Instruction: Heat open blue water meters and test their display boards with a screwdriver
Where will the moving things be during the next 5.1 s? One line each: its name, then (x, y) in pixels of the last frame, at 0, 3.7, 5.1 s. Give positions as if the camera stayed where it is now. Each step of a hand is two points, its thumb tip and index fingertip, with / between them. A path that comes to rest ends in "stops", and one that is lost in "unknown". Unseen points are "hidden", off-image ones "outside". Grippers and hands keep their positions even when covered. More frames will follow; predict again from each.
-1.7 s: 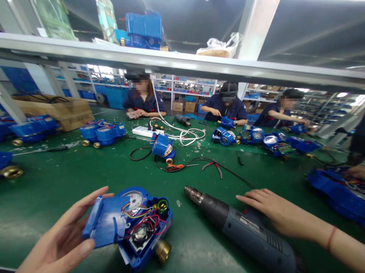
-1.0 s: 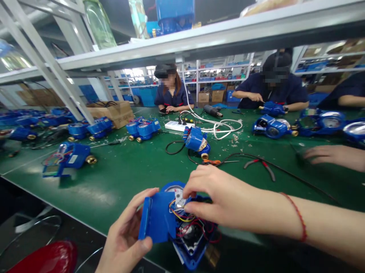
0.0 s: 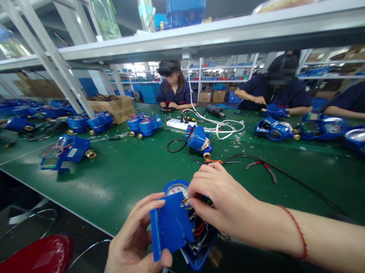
blue plastic meter cover: (169, 225) (158, 221) (159, 225)
left hand: (177, 251)/(160, 209) (168, 228)/(149, 207) (172, 236)/(151, 208)
right hand: (191, 198)/(194, 206) (174, 192)/(182, 204) (181, 228)/(188, 217)

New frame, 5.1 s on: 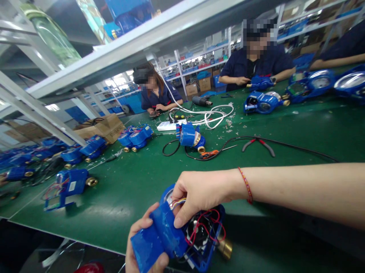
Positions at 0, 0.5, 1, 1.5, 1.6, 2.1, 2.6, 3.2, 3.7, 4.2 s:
open blue water meter: (198, 231) (198, 232) (198, 232) (198, 234) (197, 235) (196, 235) (196, 232) (195, 229) (186, 245) (193, 245)
blue plastic meter cover: (158, 237) (159, 238) (158, 240) (158, 241) (159, 243) (159, 249) (156, 246) (156, 241) (161, 255) (173, 251)
left hand: (170, 247)/(149, 222) (165, 251)/(148, 224) (167, 254)/(147, 228) (166, 257)/(148, 226) (168, 258)/(147, 228) (169, 270)/(148, 232) (169, 264)/(146, 232) (166, 262)/(145, 228) outside/(149, 248) (198, 268)/(160, 258)
right hand: (180, 234)/(184, 221) (179, 227)/(177, 221) (176, 227)/(176, 222) (168, 217)/(172, 214) (170, 217)/(173, 214) (171, 216)/(171, 217) (174, 205)/(171, 212) (187, 187)/(183, 192) (182, 252)/(196, 248) (200, 227)/(207, 237)

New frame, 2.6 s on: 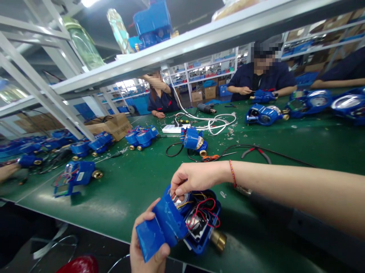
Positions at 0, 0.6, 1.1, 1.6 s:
open blue water meter: (195, 220) (194, 217) (187, 225) (193, 226)
blue plastic meter cover: (161, 227) (161, 223) (166, 231) (177, 229)
left hand: (172, 239)/(152, 216) (170, 238)/(151, 213) (186, 249)/(156, 226) (196, 242)/(165, 234)
right hand: (177, 197)/(174, 202) (189, 182)/(186, 186) (184, 229)/(196, 228) (200, 213)/(205, 222)

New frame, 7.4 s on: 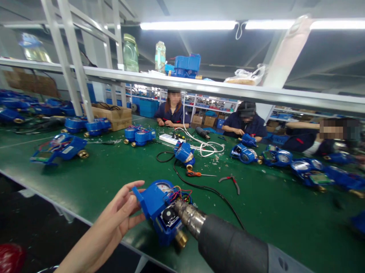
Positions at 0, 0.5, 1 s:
blue plastic meter cover: (151, 201) (152, 194) (156, 198)
left hand: (135, 188)/(143, 183) (149, 191)/(143, 175) (161, 204)/(154, 183)

